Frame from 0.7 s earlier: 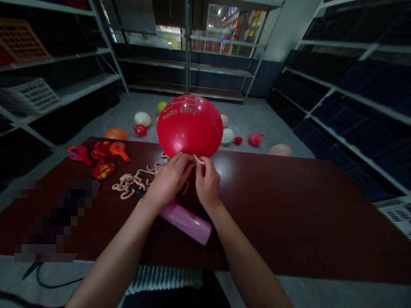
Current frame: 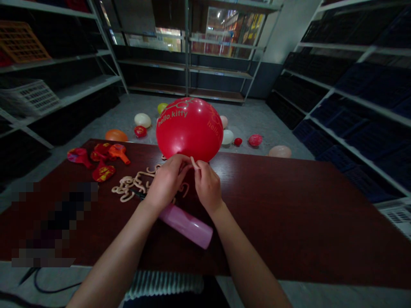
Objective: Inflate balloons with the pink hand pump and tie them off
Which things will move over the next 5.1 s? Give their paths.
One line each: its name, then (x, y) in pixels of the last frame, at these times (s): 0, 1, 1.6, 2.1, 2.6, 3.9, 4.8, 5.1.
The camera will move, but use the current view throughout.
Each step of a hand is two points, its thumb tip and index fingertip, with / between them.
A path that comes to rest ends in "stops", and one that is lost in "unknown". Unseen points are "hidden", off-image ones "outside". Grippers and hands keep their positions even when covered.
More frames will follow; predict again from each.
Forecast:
red Hello Kitty balloon: (189, 128) (202, 137) (193, 135) (193, 136) (197, 137) hidden (158, 139) hidden
beige twist tie: (194, 163) (195, 163) (196, 160) (197, 160) (198, 160) (172, 163) stops
left hand: (189, 165)/(192, 164) (188, 161)/(188, 161) (190, 163)/(191, 164) (190, 163)/(191, 164) (194, 169)/(193, 167) (163, 145)/(165, 156) (156, 143)/(163, 155) (156, 143)/(166, 155)
right hand: (196, 168)/(191, 164) (191, 164)/(189, 165) (195, 164)/(194, 161) (197, 167)/(192, 164) (198, 167)/(192, 164) (180, 175)/(179, 180) (183, 173)/(183, 179) (185, 171)/(184, 174)

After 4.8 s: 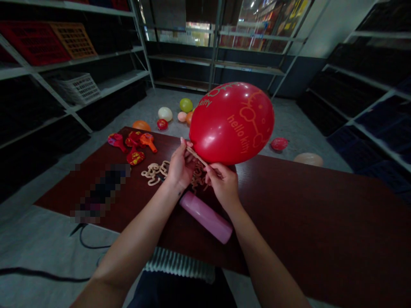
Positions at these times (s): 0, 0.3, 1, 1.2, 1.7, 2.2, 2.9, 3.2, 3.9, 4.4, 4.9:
red Hello Kitty balloon: (232, 123) (231, 118) (216, 79) (211, 124) stops
pink hand pump: (205, 216) (205, 216) (205, 216) (205, 216) (203, 214) (192, 218) (215, 205) (217, 197) (204, 218) (201, 224) (200, 225)
red balloon with gold print: (136, 157) (136, 157) (136, 157) (136, 157) (136, 157) (140, 159) (191, 163) (196, 176) (162, 159) (150, 160) (157, 161)
left hand: (184, 134)/(189, 147) (185, 134)/(193, 147) (204, 119)/(206, 111) (178, 133)/(180, 131) (127, 158)/(132, 152) (142, 158)/(140, 159) (180, 155)/(186, 159) (183, 162)/(188, 174) (161, 158)/(166, 150) (154, 158)/(154, 153) (162, 157)/(163, 153)
right hand: (206, 167)/(205, 172) (209, 165)/(206, 167) (208, 163)/(201, 164) (190, 182)/(191, 182) (189, 200)/(188, 193) (190, 189)/(186, 196) (217, 173)/(199, 177) (222, 169)/(203, 170) (203, 184)/(185, 193) (194, 192)/(183, 204) (192, 192)/(181, 207)

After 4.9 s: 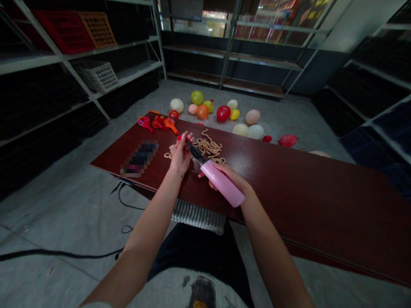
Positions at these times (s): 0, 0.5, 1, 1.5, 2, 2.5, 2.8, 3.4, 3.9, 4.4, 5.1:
pink hand pump: (220, 181) (223, 179) (223, 179) (207, 179) (211, 179) (229, 176) (235, 175) (227, 172) (223, 174) (231, 167) (220, 169)
red balloon with gold print: (182, 139) (188, 138) (189, 139) (181, 144) (173, 145) (142, 131) (166, 133) (173, 146) (136, 145) (133, 131) (161, 146)
left hand: (185, 135)/(186, 133) (192, 136)/(194, 135) (196, 137)/(201, 137) (176, 137)/(186, 138) (180, 137)/(187, 134) (163, 121)/(172, 135) (187, 126)/(195, 145) (186, 136)/(195, 152) (148, 131)/(161, 146) (148, 117)/(163, 136) (174, 134)/(186, 149)
right hand: (212, 162)/(201, 174) (216, 160)/(204, 167) (217, 159)/(204, 170) (206, 174)/(200, 163) (216, 192)/(211, 166) (231, 181)/(234, 167) (234, 179)/(238, 167) (230, 178)/(232, 166) (227, 178)/(228, 165) (230, 171)/(234, 161) (224, 173)/(225, 161)

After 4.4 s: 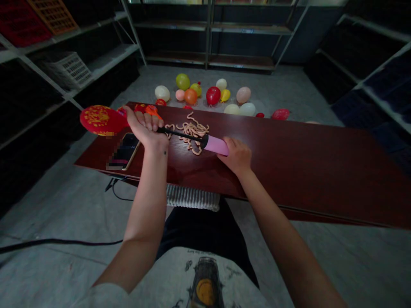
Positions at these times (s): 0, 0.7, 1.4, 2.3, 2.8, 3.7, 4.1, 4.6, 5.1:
pink hand pump: (216, 145) (207, 148) (214, 145) (208, 147) (206, 148) (217, 141) (210, 146) (216, 144) (227, 137)
red balloon with gold print: (103, 121) (143, 135) (74, 113) (136, 131) (77, 125) (146, 109) (106, 124) (58, 94) (152, 66)
left hand: (119, 104)/(142, 124) (155, 121)/(170, 135) (96, 92)/(123, 115) (152, 118)/(169, 131) (98, 108)/(119, 121) (166, 103)/(184, 121) (131, 109)/(146, 124) (106, 81)/(125, 105) (186, 74)/(200, 100)
right hand: (220, 152)/(223, 141) (215, 155)/(214, 142) (217, 152)/(219, 140) (214, 153)/(216, 141) (211, 155)/(212, 142) (213, 148)/(223, 138) (210, 153)/(218, 142) (214, 151)/(221, 140) (220, 145)/(229, 136)

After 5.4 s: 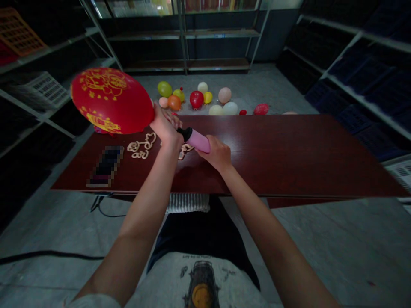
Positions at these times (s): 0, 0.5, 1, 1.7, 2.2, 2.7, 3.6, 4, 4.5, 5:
pink hand pump: (199, 141) (193, 148) (199, 145) (205, 138) (194, 145) (195, 145) (203, 138) (196, 144) (197, 145) (206, 137)
red balloon with gold print: (112, 101) (45, 125) outside (116, 73) (65, 108) outside (112, 67) (53, 93) (3, 63) (95, 45)
left hand: (143, 100)/(163, 119) (94, 108)/(112, 127) (56, 64)/(90, 100) (164, 90)/(177, 109) (115, 104)/(129, 118) (55, 70)/(88, 103) (163, 89)/(173, 106) (118, 96)/(132, 114) (67, 60)/(99, 96) (161, 62)/(172, 93)

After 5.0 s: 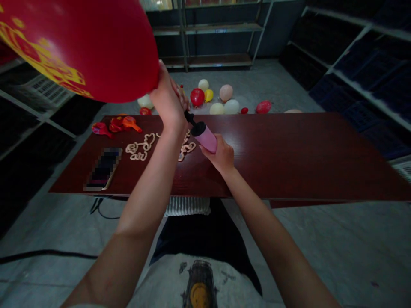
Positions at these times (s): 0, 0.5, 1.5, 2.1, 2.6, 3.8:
pink hand pump: (207, 139) (199, 142) (202, 144) (201, 141) (193, 148) (200, 144)
red balloon with gold print: (83, 43) (90, 83) outside (93, 75) (37, 109) (86, 95)
left hand: (157, 60)/(170, 93) (146, 91)/(160, 110) (91, 44)/(119, 83) (150, 91)/(168, 111) (101, 108)/(125, 122) (141, 100)/(164, 120)
right hand: (201, 145)/(210, 138) (196, 150)/(205, 140) (197, 150)/(207, 140) (197, 149)/(207, 139) (193, 155)/(201, 144) (197, 150)/(205, 140)

